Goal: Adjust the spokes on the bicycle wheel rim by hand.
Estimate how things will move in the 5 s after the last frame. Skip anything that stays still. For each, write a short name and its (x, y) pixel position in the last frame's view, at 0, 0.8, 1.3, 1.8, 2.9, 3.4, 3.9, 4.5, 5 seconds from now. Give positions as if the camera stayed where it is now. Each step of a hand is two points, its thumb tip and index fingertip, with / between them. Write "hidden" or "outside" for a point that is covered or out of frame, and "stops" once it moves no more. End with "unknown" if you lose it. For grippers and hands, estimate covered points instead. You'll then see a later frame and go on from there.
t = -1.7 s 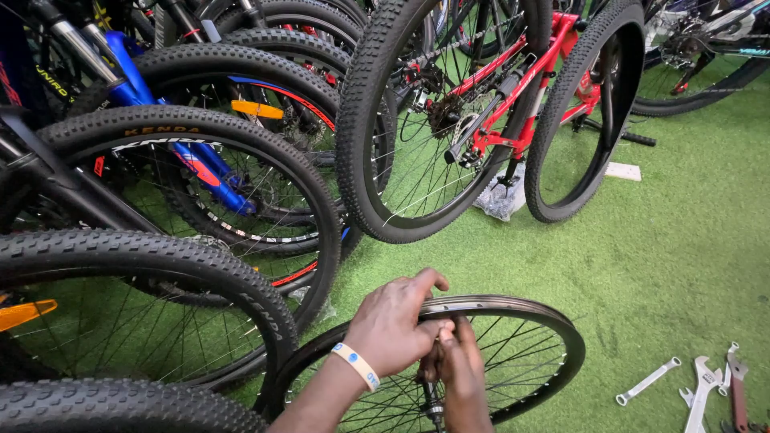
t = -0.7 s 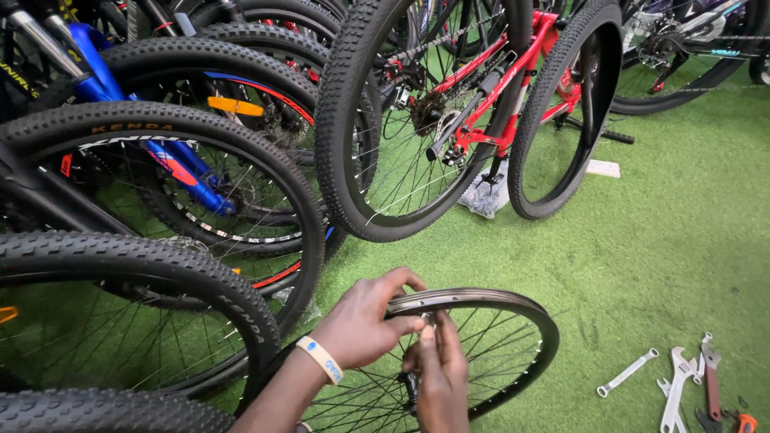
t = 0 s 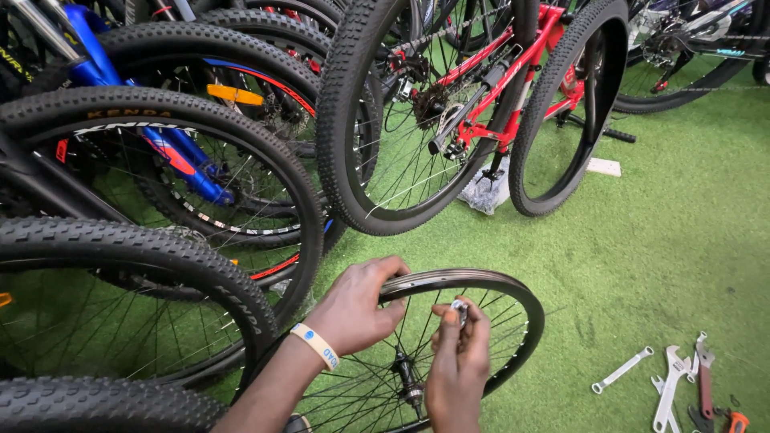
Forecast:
small round silver spoke wrench: (458, 312) (439, 301) (439, 296) (420, 308) (417, 300) (424, 308) (425, 302) (424, 310) (429, 311)
left hand: (403, 301)/(405, 283) (408, 302)/(403, 282) (412, 302)/(404, 286) (417, 299)/(415, 279) (417, 279)/(416, 276) (420, 286)/(426, 280) (426, 285)/(423, 274) (426, 284)/(427, 285) (431, 290)/(425, 279)
right hand: (451, 314)/(449, 302) (426, 310)/(436, 291) (431, 305)/(421, 294) (410, 312)/(400, 301) (406, 314)/(410, 288) (437, 303)/(412, 309) (423, 306)/(413, 288) (438, 303)/(416, 305) (435, 307)/(407, 305)

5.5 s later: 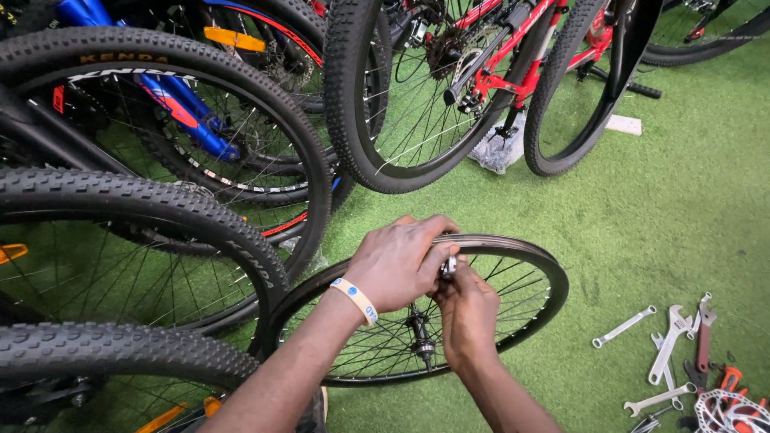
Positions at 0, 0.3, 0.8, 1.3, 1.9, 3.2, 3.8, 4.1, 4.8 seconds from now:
right hand: (457, 264)/(440, 259) (432, 268)/(443, 249) (451, 262)/(434, 248) (453, 267)/(435, 260) (453, 262)/(428, 267) (453, 259)/(437, 255) (438, 265)/(444, 243) (458, 262)/(436, 275) (429, 269)/(441, 249)

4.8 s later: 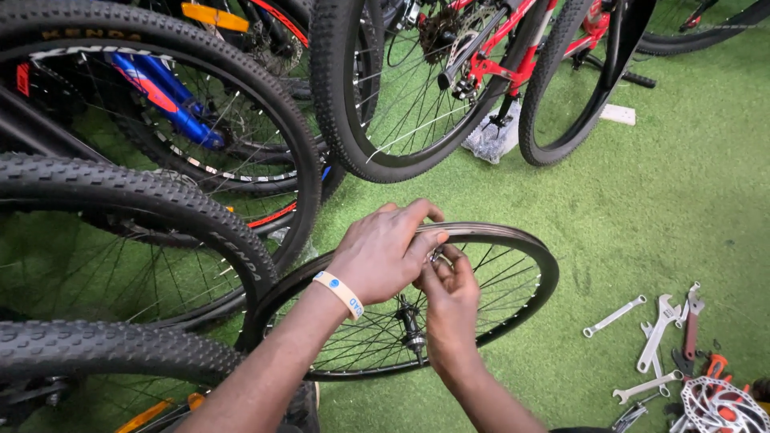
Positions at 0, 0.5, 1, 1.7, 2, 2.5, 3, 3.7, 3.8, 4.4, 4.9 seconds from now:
right hand: (419, 262)/(432, 241) (447, 253)/(428, 250) (434, 252)/(430, 239) (456, 250)/(432, 254) (423, 260)/(433, 240) (445, 254)/(427, 253) (421, 263)/(429, 237) (423, 261)/(430, 238) (424, 260)/(428, 239) (441, 250)/(415, 262) (439, 253)/(418, 262)

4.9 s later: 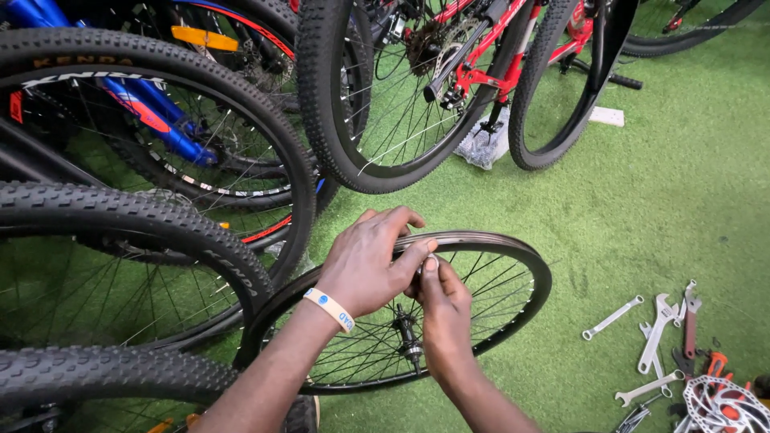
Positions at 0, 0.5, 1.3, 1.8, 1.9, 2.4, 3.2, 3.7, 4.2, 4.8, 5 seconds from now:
black spoked bicycle wheel without tire: (399, 318) (399, 319) (397, 316) (399, 317) (398, 317) (399, 319) (408, 319) (437, 321) (423, 315) stops
small round silver spoke wrench: (427, 261) (423, 265) (450, 256) (446, 254) (448, 254) (448, 252) (451, 253) (436, 260) stops
left hand: (429, 243)/(418, 229) (427, 241)/(420, 236) (403, 258)/(408, 227) (415, 260)/(403, 242) (415, 261)/(403, 244) (419, 262)/(406, 246) (432, 249)/(406, 246) (425, 261)/(425, 245) (440, 249)/(426, 237) (437, 255)/(427, 229) (427, 256)/(424, 230)
right hand: (429, 262)/(408, 272) (410, 275)/(419, 253) (430, 260)/(453, 241) (426, 258)/(449, 240) (429, 255)/(449, 243) (437, 256)/(452, 242) (457, 254)/(438, 251) (433, 268)/(445, 249) (430, 262)/(414, 252) (443, 254)/(417, 253) (413, 276)/(419, 245)

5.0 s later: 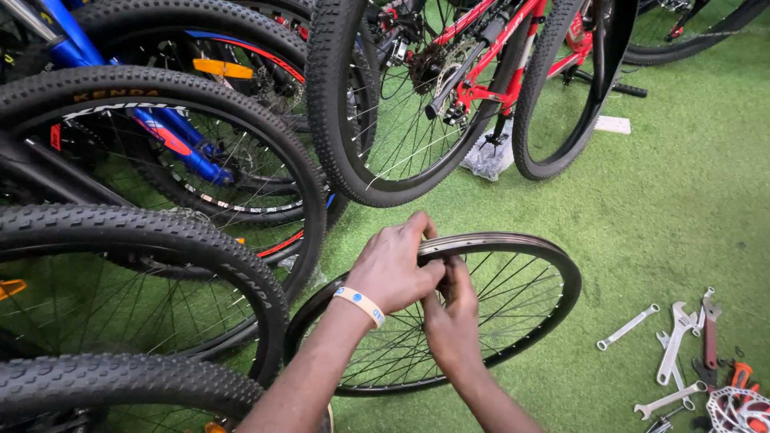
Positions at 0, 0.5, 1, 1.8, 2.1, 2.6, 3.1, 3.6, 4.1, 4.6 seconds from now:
left hand: (434, 264)/(430, 239) (429, 270)/(456, 241) (450, 269)/(443, 244) (435, 277)/(460, 239) (442, 266)/(437, 243) (430, 269)/(441, 243) (441, 265)/(433, 245) (434, 267)/(431, 243) (426, 264)/(431, 239) (428, 269)/(443, 239)
right hand: (421, 283)/(426, 254) (458, 264)/(438, 271) (461, 272)/(435, 265) (456, 264)/(433, 272) (450, 268)/(430, 270) (431, 274)/(428, 247) (451, 267)/(447, 255) (427, 280)/(420, 260) (421, 275)/(427, 252) (443, 265)/(424, 269)

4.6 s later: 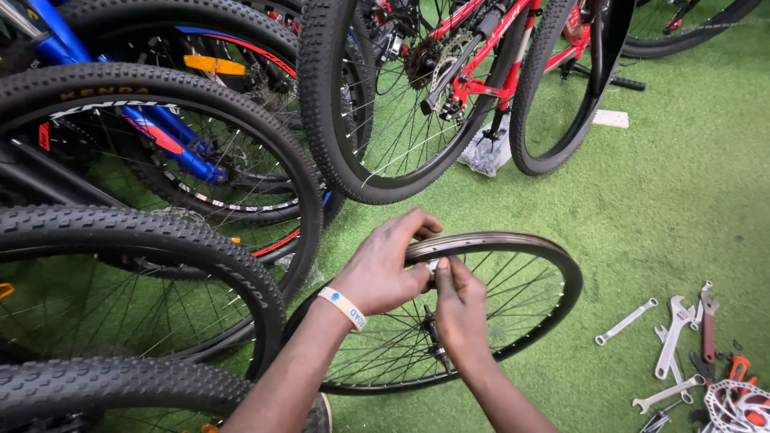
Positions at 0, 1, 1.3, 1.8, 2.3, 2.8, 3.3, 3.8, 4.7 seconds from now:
left hand: (424, 265)/(439, 234) (437, 266)/(440, 237) (444, 268)/(443, 238) (434, 263)/(425, 241) (424, 279)/(453, 241) (429, 267)/(427, 243) (412, 275)/(433, 246) (431, 264)/(423, 241) (424, 272)/(437, 239)
right hand: (439, 260)/(420, 265) (436, 267)/(419, 265) (448, 264)/(423, 275) (410, 281)/(406, 264) (447, 265)/(426, 278) (417, 281)/(421, 258) (439, 266)/(418, 255) (440, 269)/(444, 256) (434, 266)/(418, 269)

